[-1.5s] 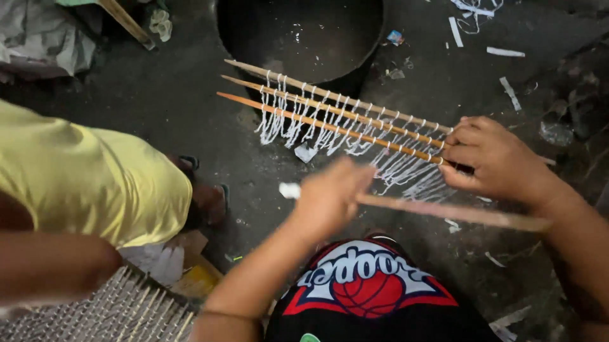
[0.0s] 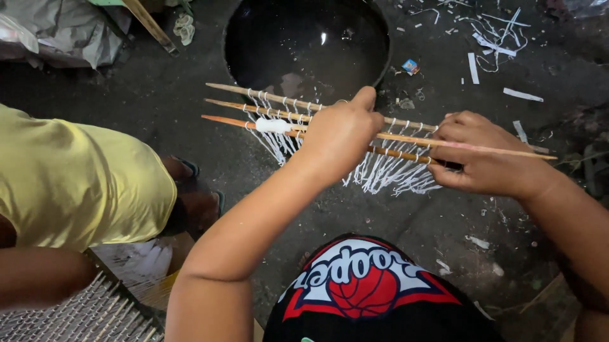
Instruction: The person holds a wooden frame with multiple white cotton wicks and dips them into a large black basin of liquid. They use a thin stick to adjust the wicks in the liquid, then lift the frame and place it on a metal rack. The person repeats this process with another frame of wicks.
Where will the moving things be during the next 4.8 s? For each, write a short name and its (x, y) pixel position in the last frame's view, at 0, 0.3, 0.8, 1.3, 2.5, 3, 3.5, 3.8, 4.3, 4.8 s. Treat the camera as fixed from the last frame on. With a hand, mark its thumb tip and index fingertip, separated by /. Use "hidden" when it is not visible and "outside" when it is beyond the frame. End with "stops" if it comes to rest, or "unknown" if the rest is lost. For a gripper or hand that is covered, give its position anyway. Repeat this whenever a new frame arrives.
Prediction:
bunch of wooden rods with white wicks: (343, 131) (341, 132) (346, 127) (367, 131) (341, 83) (323, 73) (313, 70) (315, 63) (312, 34) (319, 8)
thin stick with white wax tip: (404, 139) (405, 136) (155, 96) (229, 122) (275, 89) (239, 66) (267, 67) (277, 60) (288, 24) outside
left hand: (354, 130)/(357, 137) (356, 132)/(354, 135) (176, 104)/(176, 106) (248, 105)/(264, 108) (256, 90)/(265, 79) (225, 71)/(229, 63) (245, 70)/(250, 63) (252, 70)/(257, 52) (264, 31)/(265, 13) outside
right hand: (430, 165)/(429, 156) (426, 165)/(432, 162) (435, 165)/(441, 161) (455, 157)/(455, 156) (425, 99)/(427, 96) (408, 89)/(409, 86) (400, 82)/(399, 77) (399, 71)/(399, 68) (398, 28)/(398, 23) outside

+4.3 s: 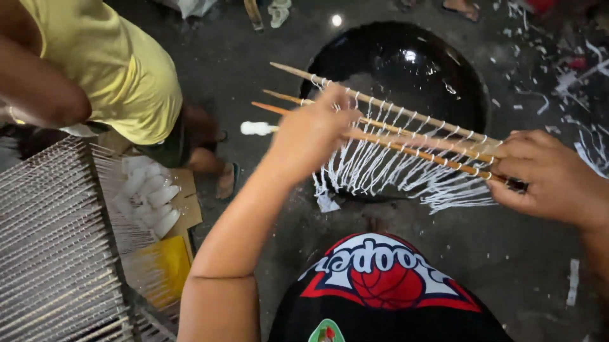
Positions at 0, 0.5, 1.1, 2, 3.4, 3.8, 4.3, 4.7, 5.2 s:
bunch of wooden rods with white wicks: (395, 132) (416, 106) (430, 98) (429, 101) (427, 96) (425, 98) (425, 98) (424, 98) (418, 78)
thin stick with white wax tip: (371, 138) (352, 60) (364, 60) (436, 62) (460, 56) (468, 57) (481, 59) (487, 61) outside
left hand: (343, 133)/(352, 116) (332, 70)/(339, 66) (348, 81)/(352, 67) (409, 69)/(404, 70) (426, 65)/(421, 69) (434, 66)/(427, 71) (447, 63)/(437, 69) (457, 66)/(446, 68) (478, 3)/outside
right hand: (492, 180)/(495, 175) (524, 137)/(530, 133) (543, 118)/(547, 114) (539, 117)/(541, 114) (532, 109)/(531, 103) (531, 113)/(525, 102) (526, 107)/(526, 102) (521, 105)/(523, 103) (499, 90)/(498, 92)

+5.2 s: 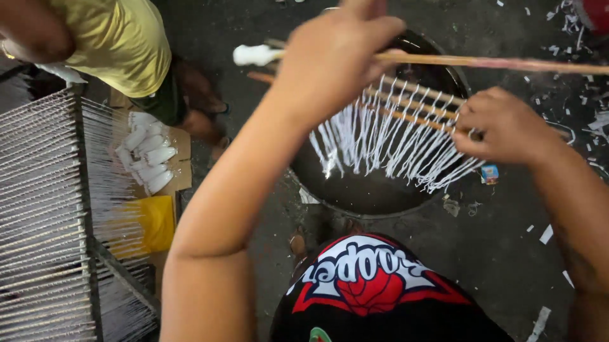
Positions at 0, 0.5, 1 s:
bunch of wooden rods with white wicks: (385, 105) (393, 46) (349, 127)
thin stick with white wax tip: (433, 60) (262, 98) (273, 116)
left hand: (398, 60)/(390, 38) (242, 118)/(244, 100) (266, 141)/(270, 124)
right hand: (462, 137)/(463, 138) (443, 83)/(447, 79) (383, 162)/(391, 161)

